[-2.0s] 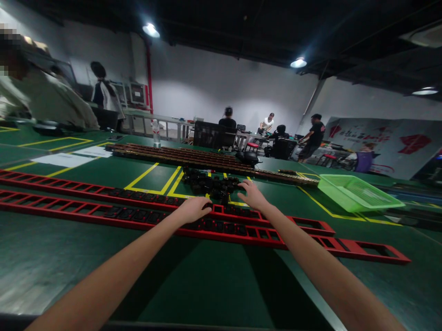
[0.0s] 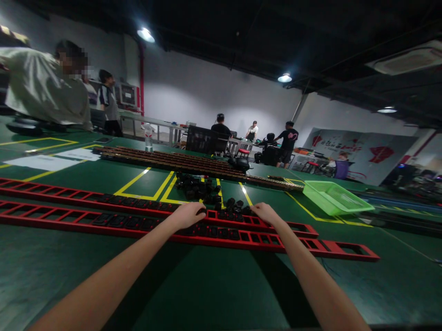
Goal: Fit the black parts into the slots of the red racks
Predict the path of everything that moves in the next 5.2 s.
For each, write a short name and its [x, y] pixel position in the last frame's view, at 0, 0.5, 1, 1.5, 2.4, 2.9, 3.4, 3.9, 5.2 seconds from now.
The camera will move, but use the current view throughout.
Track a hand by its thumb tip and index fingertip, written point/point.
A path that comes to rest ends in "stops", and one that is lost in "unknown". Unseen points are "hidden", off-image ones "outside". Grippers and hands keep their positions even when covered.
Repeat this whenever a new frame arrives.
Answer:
right hand: [251, 208]/[254, 215] [260, 205]/[253, 203] [252, 207]/[252, 206] [249, 208]/[250, 206] [251, 204]/[253, 210] [251, 205]/[251, 214] stops

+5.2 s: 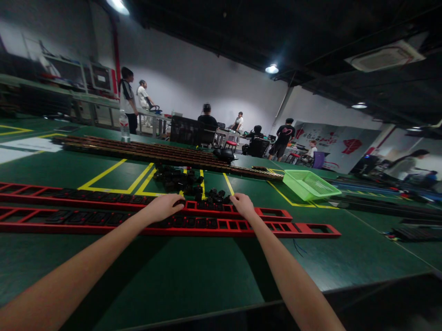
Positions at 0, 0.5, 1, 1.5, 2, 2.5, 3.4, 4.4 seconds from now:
right hand: [231, 196]/[232, 204] [230, 197]/[232, 204] [229, 199]/[231, 205] [229, 197]/[231, 205] [234, 189]/[232, 204] [239, 186]/[233, 202] [235, 193]/[236, 201] [232, 198]/[232, 201]

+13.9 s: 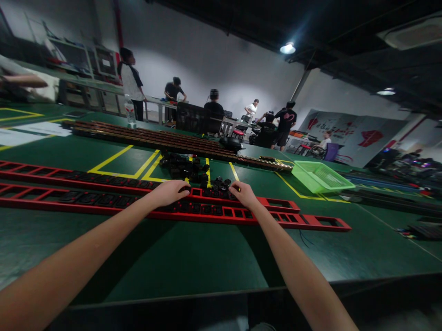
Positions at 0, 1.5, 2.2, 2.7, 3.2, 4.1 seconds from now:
small black plastic part: [235, 187] [233, 186] [234, 186] [237, 185] [243, 182] [216, 183]
right hand: [230, 188]/[230, 191] [231, 187]/[228, 190] [231, 189]/[231, 189] [240, 183]/[234, 183] [242, 186]/[240, 180] [216, 184]/[212, 180]

